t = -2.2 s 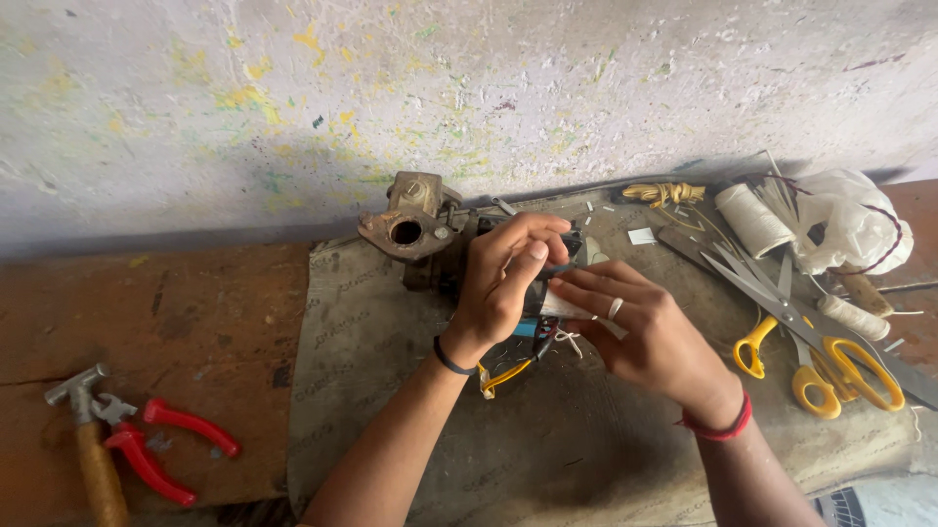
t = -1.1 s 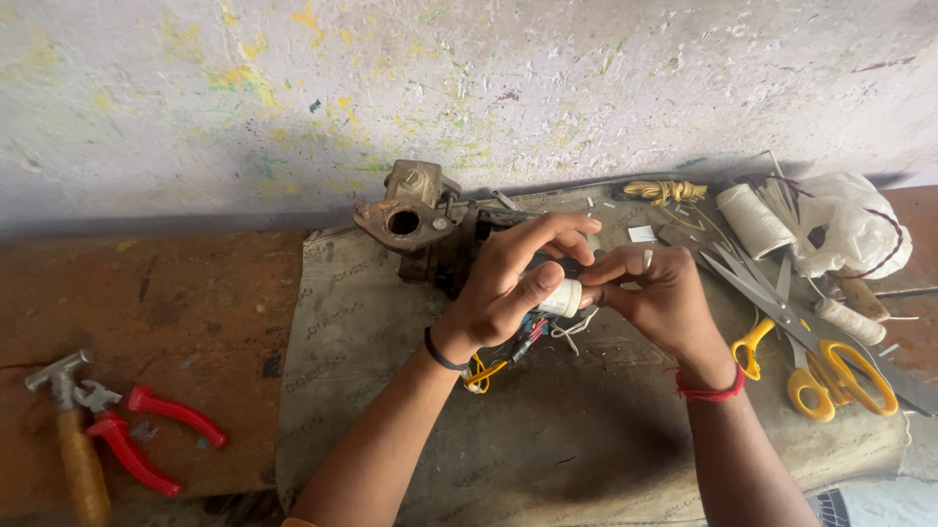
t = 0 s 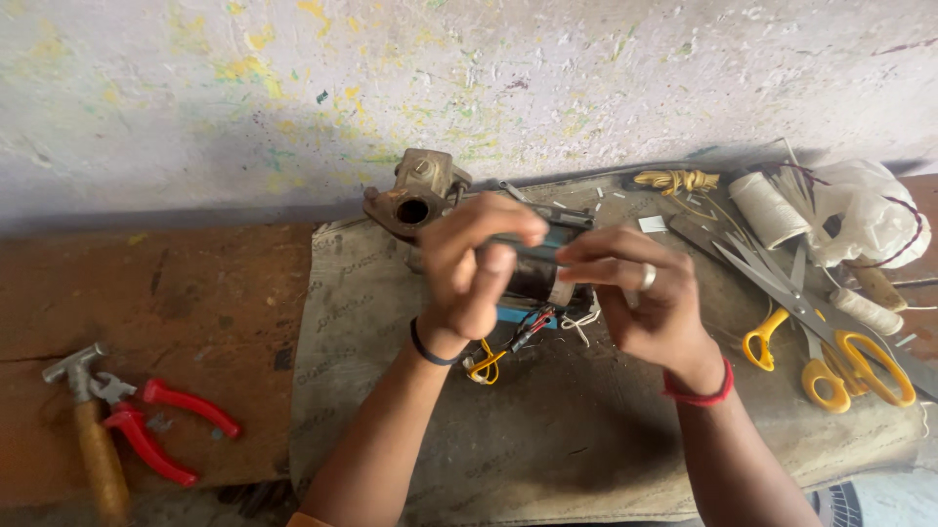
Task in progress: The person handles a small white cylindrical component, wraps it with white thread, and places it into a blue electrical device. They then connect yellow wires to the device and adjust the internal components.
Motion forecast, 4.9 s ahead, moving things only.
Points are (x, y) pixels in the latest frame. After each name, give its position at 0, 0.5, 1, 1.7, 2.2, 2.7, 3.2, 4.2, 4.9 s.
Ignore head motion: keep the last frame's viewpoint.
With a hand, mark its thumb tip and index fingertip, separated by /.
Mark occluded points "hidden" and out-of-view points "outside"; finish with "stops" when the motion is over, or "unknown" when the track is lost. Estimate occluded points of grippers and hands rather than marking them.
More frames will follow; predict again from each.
blue electric pump motor: (520, 263) (520, 263) (520, 263) (512, 256) (487, 236) (485, 190) (488, 227) stops
white cylindrical capacitor: (563, 285) (566, 290) (566, 291) (556, 272) (511, 221) (486, 152) (503, 221) (495, 202) (496, 209)
grey motor fan: hidden hidden hidden (604, 252) (585, 230) (573, 184) (581, 235) (581, 224) (580, 220)
yellow wires: (485, 363) (485, 363) (485, 363) (484, 358) (451, 323) (434, 279) (444, 317) stops
left hand: (500, 248)/(536, 228) (483, 246)/(496, 241) (488, 246)/(500, 242) (450, 168)/(460, 177) (401, 138)/(412, 147) (390, 100)/(392, 111) (397, 143)/(401, 144) (389, 130)/(380, 127) (386, 131)/(380, 131)
right hand: (604, 277)/(564, 272) (573, 301)/(514, 272) (577, 294)/(519, 277) (621, 155)/(591, 179) (634, 184)/(612, 184) (579, 214)/(601, 159) (565, 235)/(582, 193) (599, 264)/(595, 183) (573, 258)/(583, 186)

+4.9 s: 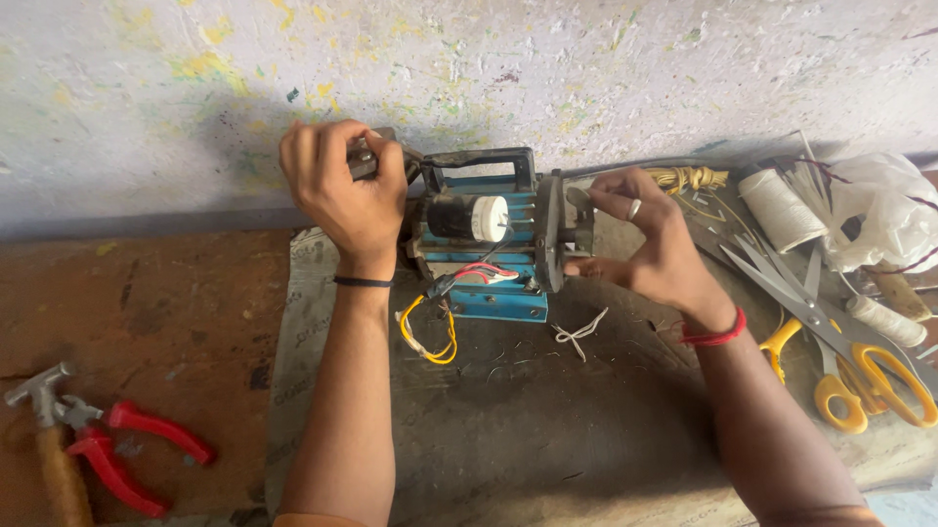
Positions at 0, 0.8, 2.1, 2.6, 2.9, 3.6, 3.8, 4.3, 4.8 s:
white cylindrical capacitor: (490, 218) (488, 214) (488, 206) (489, 195) (485, 186) stops
left hand: (368, 134)/(361, 134) (371, 134)/(366, 141) (388, 123)/(385, 117) (481, 175)/(467, 156) (504, 194)/(478, 141) (498, 177)/(468, 146) (496, 170)/(466, 145) stops
right hand: (573, 271)/(584, 193) (566, 258)/(584, 192) (566, 244)/(592, 180) (564, 243)/(591, 171) (559, 254)/(588, 173) (614, 198)/(612, 175) (587, 237)/(595, 194) (583, 246)/(587, 182) (596, 248)/(595, 158)

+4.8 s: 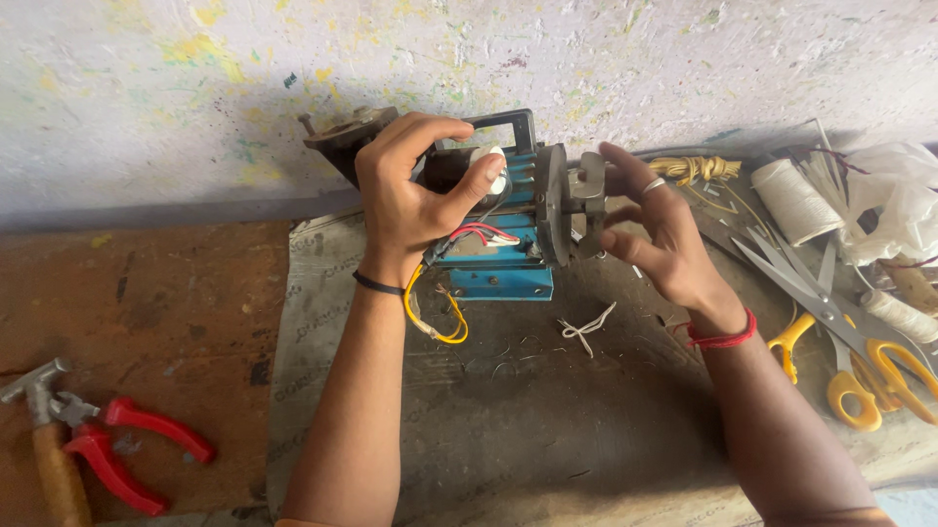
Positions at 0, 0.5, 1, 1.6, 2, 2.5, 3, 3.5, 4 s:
grey motor fan: (589, 202) (587, 205) (589, 200) (609, 220) (655, 168) (632, 245) hidden hidden hidden
right hand: (603, 241)/(603, 146) (597, 223)/(598, 197) (591, 215)/(612, 174) (622, 228)/(603, 177) (638, 210)/(659, 144) (617, 250)/(634, 203) (586, 207)/(595, 209) (585, 196)/(592, 220) (587, 191)/(581, 217)

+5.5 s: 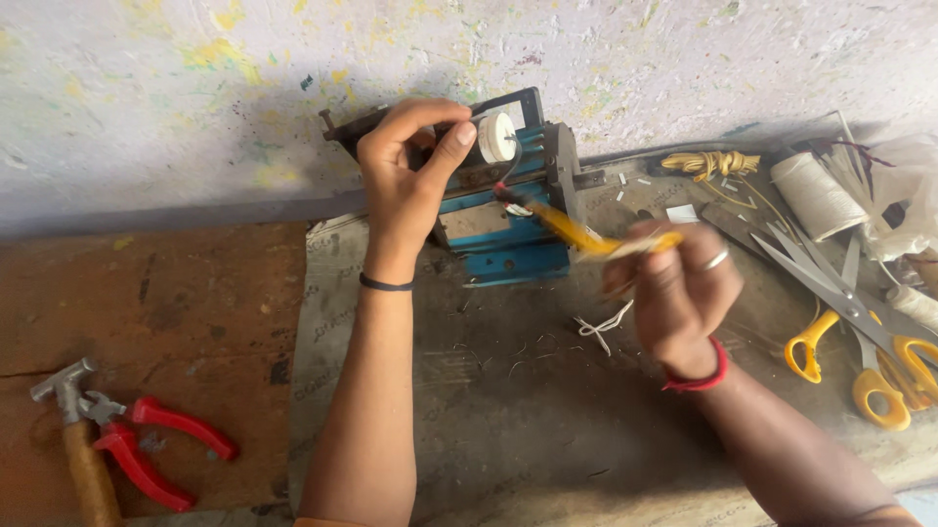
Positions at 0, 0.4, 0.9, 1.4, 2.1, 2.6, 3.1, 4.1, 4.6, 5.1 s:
blue electric pump motor: (487, 198) (527, 201) stops
yellow wires: (608, 246) (643, 197) (597, 121) (531, 65) (552, 146) (554, 130) (551, 127) (536, 125) (532, 121) (539, 126)
left hand: (469, 126)/(465, 116) (603, 222)/(608, 192) (508, 124)/(495, 123) (491, 140)/(484, 98) (533, 142)/(532, 118) (526, 135)/(519, 128) (529, 139)/(528, 129) (513, 137)/(511, 123) stops
right hand: (661, 247)/(640, 231) (665, 205)/(635, 192) (616, 240)/(662, 187) (593, 132)/(602, 124) (578, 175)/(585, 170) (591, 150)/(596, 112) (603, 117)/(580, 109) (583, 116)/(598, 115) (613, 136)/(602, 87) (604, 105)/(598, 114)

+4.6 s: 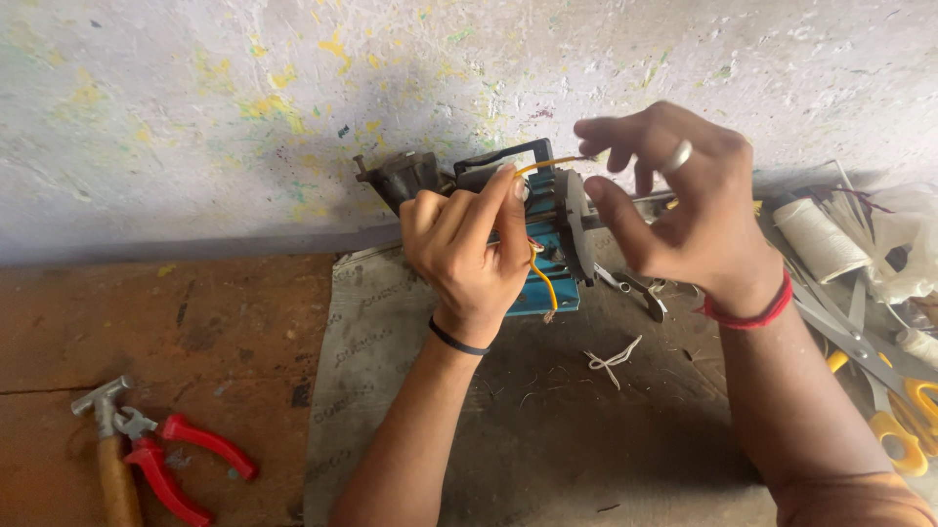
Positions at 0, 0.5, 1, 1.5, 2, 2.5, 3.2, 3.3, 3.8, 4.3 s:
right hand: (603, 178)/(592, 139) (597, 153)/(592, 160) (595, 171)/(587, 147) (580, 173)/(590, 170) (578, 157)/(579, 138) (584, 191)/(594, 182) (590, 165)/(605, 171) (599, 178)/(600, 184) (593, 172)/(595, 158) (586, 170)/(589, 167)

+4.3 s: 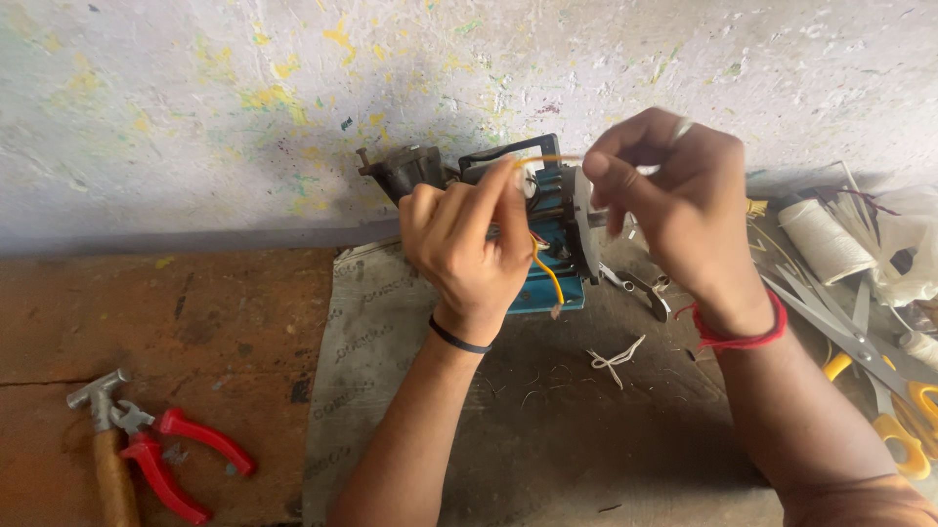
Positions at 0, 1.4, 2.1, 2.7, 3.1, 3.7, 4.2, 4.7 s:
yellow wires: (539, 158) (456, 180) (457, 147) (455, 163) (445, 162) (446, 164) (444, 163) (446, 171)
left hand: (508, 170)/(508, 157) (427, 150)/(422, 140) (545, 186)/(551, 148) (538, 194)/(550, 172) (535, 181)/(539, 172) (534, 191)/(543, 175) (535, 185)/(539, 176) (539, 191)/(545, 181)
right hand: (594, 165)/(597, 163) (545, 219)/(525, 192) (565, 176)/(569, 163) (566, 175)/(572, 194) (565, 184)/(561, 161) (571, 172)/(571, 150) (566, 188)/(554, 173) (567, 178)/(573, 173)

